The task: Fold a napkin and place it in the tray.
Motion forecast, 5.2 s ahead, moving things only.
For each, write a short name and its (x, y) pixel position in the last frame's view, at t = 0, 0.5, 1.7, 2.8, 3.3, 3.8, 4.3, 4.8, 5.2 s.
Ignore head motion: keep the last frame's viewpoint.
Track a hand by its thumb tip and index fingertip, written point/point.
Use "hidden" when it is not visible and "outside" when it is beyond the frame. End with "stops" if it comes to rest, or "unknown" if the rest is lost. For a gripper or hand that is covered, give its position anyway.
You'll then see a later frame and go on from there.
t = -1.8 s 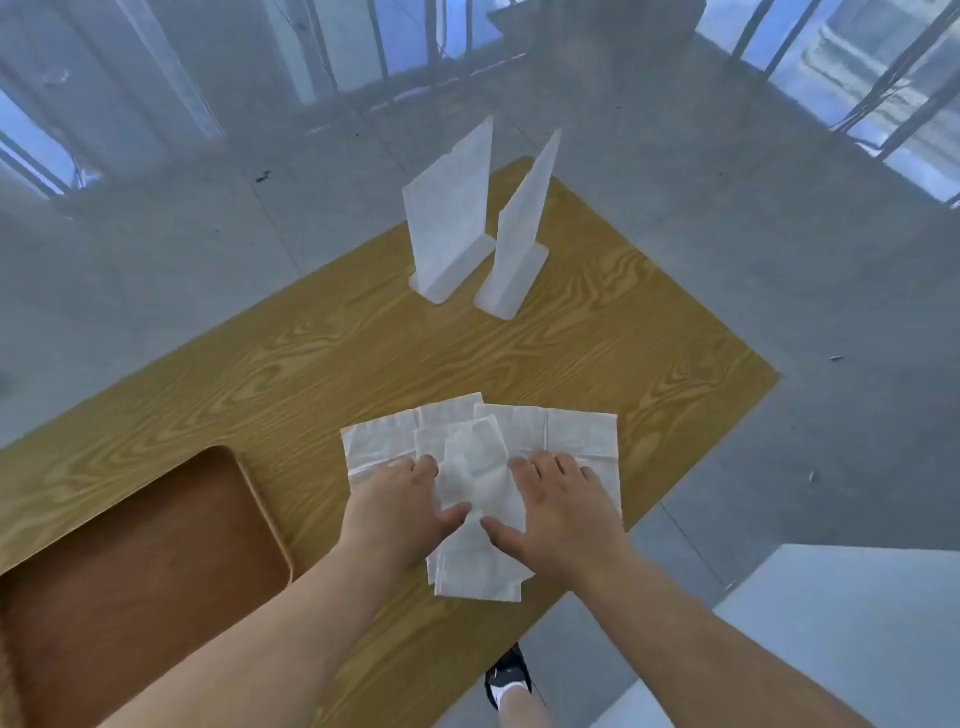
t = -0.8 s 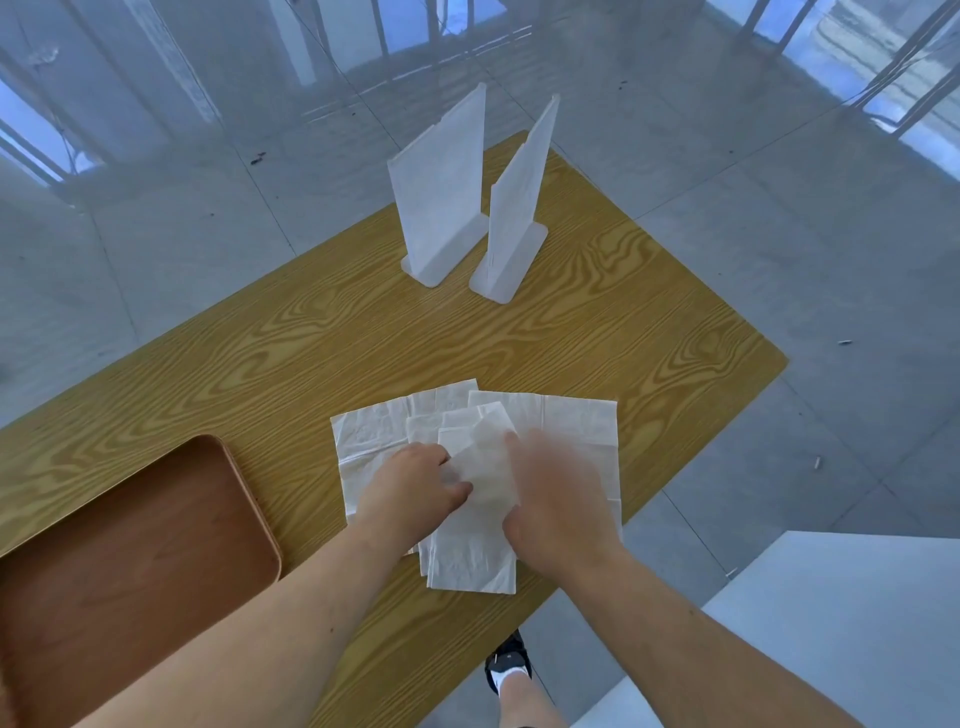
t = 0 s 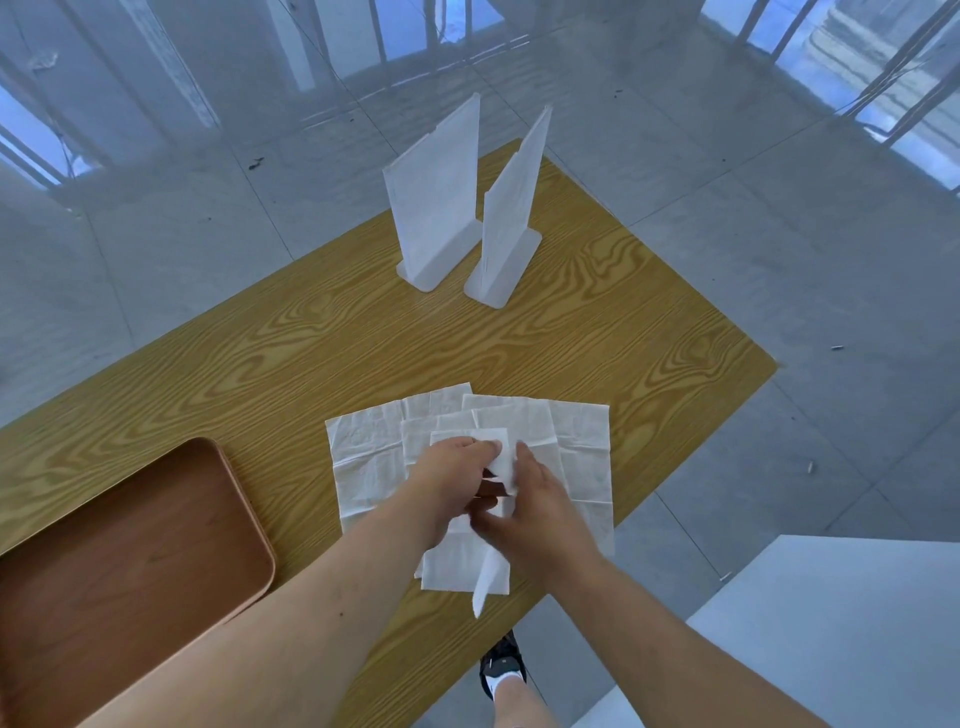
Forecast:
white paper napkin: (492, 503) (494, 490) outside outside outside outside outside outside outside
left hand: (496, 446)/(504, 465) (469, 456)/(418, 397) outside outside outside outside outside outside outside
right hand: (468, 505)/(506, 449) (518, 441)/(496, 452) (47, 543)/(47, 495) (135, 468)/(149, 431) outside (26, 530)/outside outside outside outside

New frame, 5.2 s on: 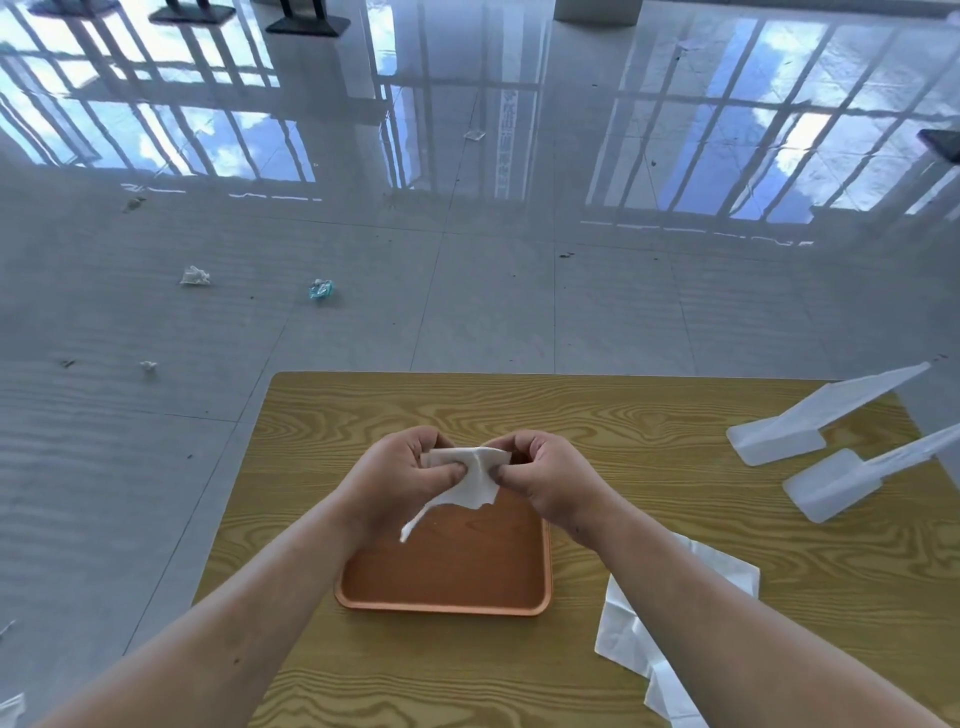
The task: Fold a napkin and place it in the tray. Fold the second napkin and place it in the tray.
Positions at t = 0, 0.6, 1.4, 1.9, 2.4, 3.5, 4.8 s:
white paper napkin: (466, 479) (462, 466) (465, 478) (454, 481) (447, 522) (461, 516) (453, 516)
left hand: (463, 469)/(453, 473) (441, 448)/(453, 449) (425, 459)/(451, 465) (441, 489)/(438, 473) (422, 512)/(408, 537) (460, 541)/(458, 501) (705, 655)/(705, 651)
right hand: (490, 474)/(480, 460) (485, 451)/(477, 455) (507, 472)/(482, 466) (478, 491)/(474, 470) (485, 521)/(486, 540) (493, 549)/(486, 506) outside/(768, 650)

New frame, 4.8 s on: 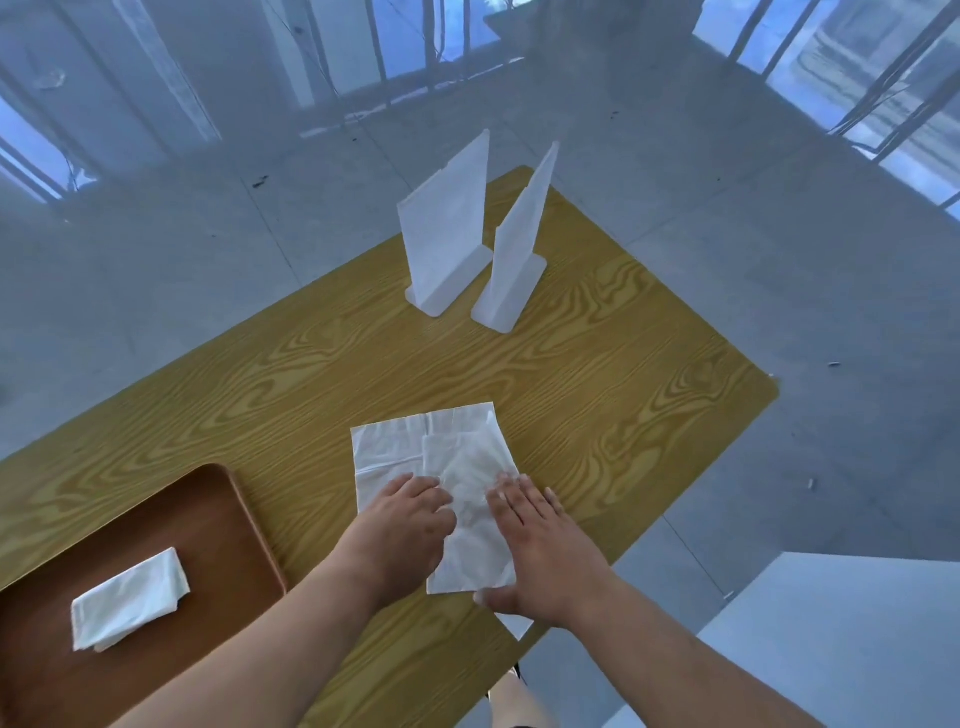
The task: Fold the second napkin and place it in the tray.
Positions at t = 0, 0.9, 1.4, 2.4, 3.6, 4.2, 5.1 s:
white paper napkin: (477, 518) (475, 496) (405, 489) (368, 530) (364, 541) (402, 509) (343, 502)
white paper napkin: hidden (399, 362) (303, 390) (246, 459) (120, 669) stops
white paper napkin: (393, 458) (393, 556) (386, 584) (307, 615) stops
left hand: (441, 529)/(450, 520) (411, 435)/(423, 434) (352, 437)/(368, 441) (311, 497)/(305, 500) (279, 557)/(258, 547) (305, 541)/(353, 540) (235, 560)/(277, 541)
right hand: (473, 589)/(494, 480) (497, 391)/(461, 408) (453, 385)/(420, 420) (417, 522)/(435, 491) (405, 527)/(378, 541) (391, 488)/(364, 462) (315, 484)/(271, 480)

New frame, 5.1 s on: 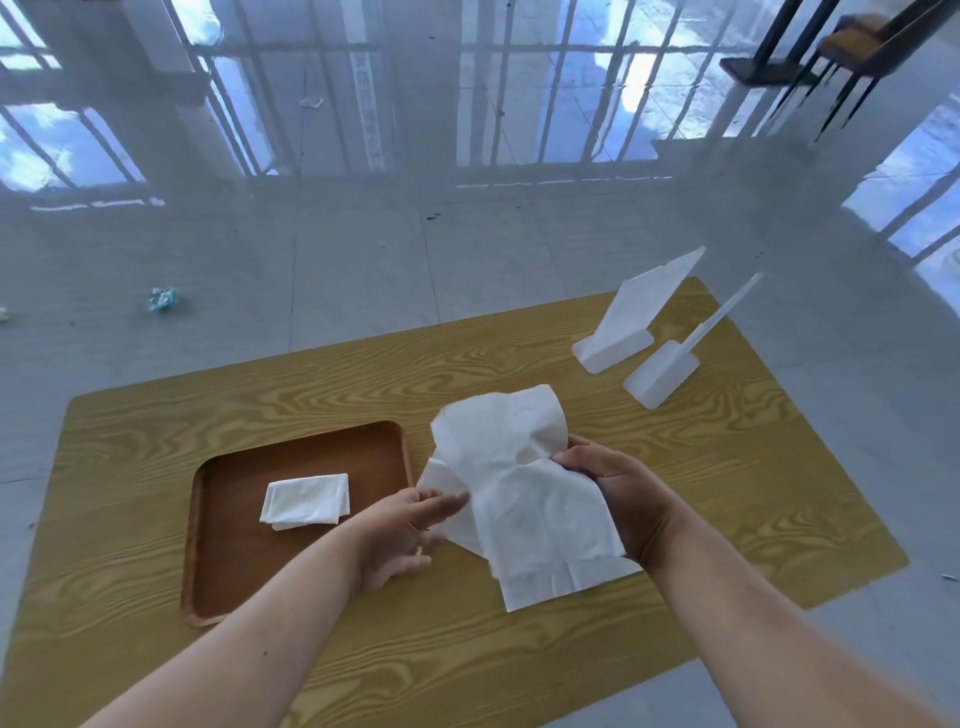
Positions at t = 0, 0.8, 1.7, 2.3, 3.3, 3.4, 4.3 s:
white paper napkin: (525, 488) (439, 462) (368, 447) (384, 427) (333, 442) (343, 437) (347, 487)
left hand: (474, 492)/(465, 496) (380, 477)/(389, 472) (275, 475)/(316, 454) (303, 447)/(332, 417) (279, 390)/(260, 364) (266, 399)/(248, 409) (356, 506)/(348, 454)
right hand: (547, 460)/(509, 445) (488, 439)/(456, 432) (464, 454)/(419, 447) (481, 449)/(449, 413) (355, 476)/(348, 467) (357, 466)/(350, 458) (362, 476)/(358, 397)

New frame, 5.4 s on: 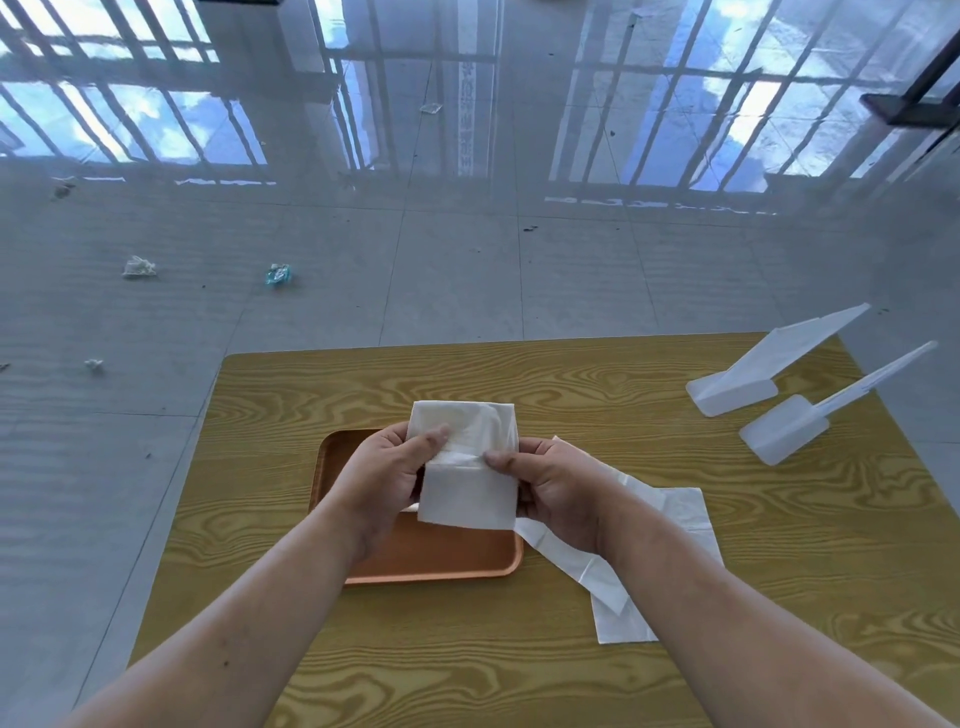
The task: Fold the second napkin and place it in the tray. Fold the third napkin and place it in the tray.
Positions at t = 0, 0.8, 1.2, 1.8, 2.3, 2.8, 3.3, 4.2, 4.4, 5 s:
white paper napkin: (466, 464) (450, 460) (427, 464) (414, 482) (413, 481) (436, 494) stops
white paper napkin: (578, 552) (578, 552) (578, 552) (578, 552) (578, 552) (578, 552) (632, 501) (636, 460) (613, 444) (597, 440)
left hand: (448, 426)/(461, 435) (433, 456)/(439, 445) (404, 461)/(399, 468) (390, 477)/(380, 490) (404, 516)/(418, 484) (447, 494)/(442, 480) (567, 486)/(527, 499) (530, 420)/(525, 431) (509, 411)/(501, 419) (508, 420)/(489, 393)
right hand: (483, 457)/(473, 459) (471, 463)/(460, 434) (459, 466)/(460, 475) (446, 484)/(453, 496) (437, 520)/(426, 487) (522, 515)/(513, 493) (645, 542)/(661, 580) (636, 458)/(652, 422) (608, 444)/(628, 410) (607, 434)/(608, 394)

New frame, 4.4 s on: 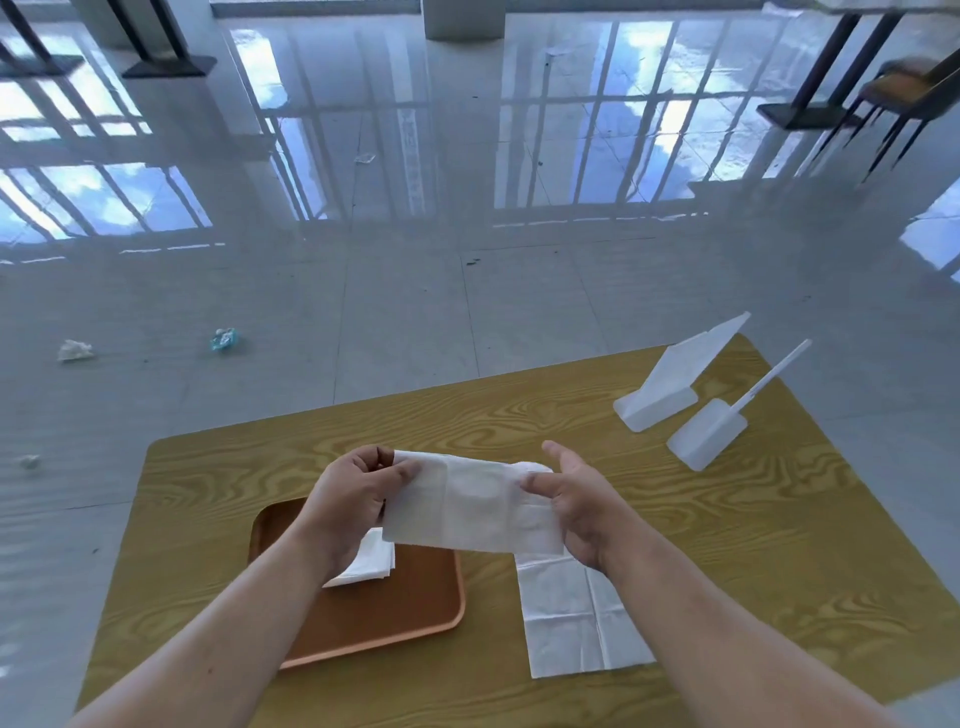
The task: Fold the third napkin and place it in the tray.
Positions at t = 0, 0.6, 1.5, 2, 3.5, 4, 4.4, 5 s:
white paper napkin: (471, 503) (459, 500) (451, 496) (455, 452) (432, 489) (426, 489) (421, 470) (396, 486)
left hand: (417, 467)/(407, 477) (416, 476)/(401, 450) (407, 455)/(381, 425) (431, 447)/(420, 450) (422, 486)/(414, 479) (415, 460)/(419, 460) (390, 469)/(407, 455) (378, 485)/(381, 460)
right hand: (519, 484)/(542, 444) (509, 477)/(513, 434) (499, 502)/(506, 506) (473, 479)/(481, 474) (463, 479)/(462, 480) (452, 468)/(437, 474) (446, 467)/(434, 458) (411, 490)/(415, 458)

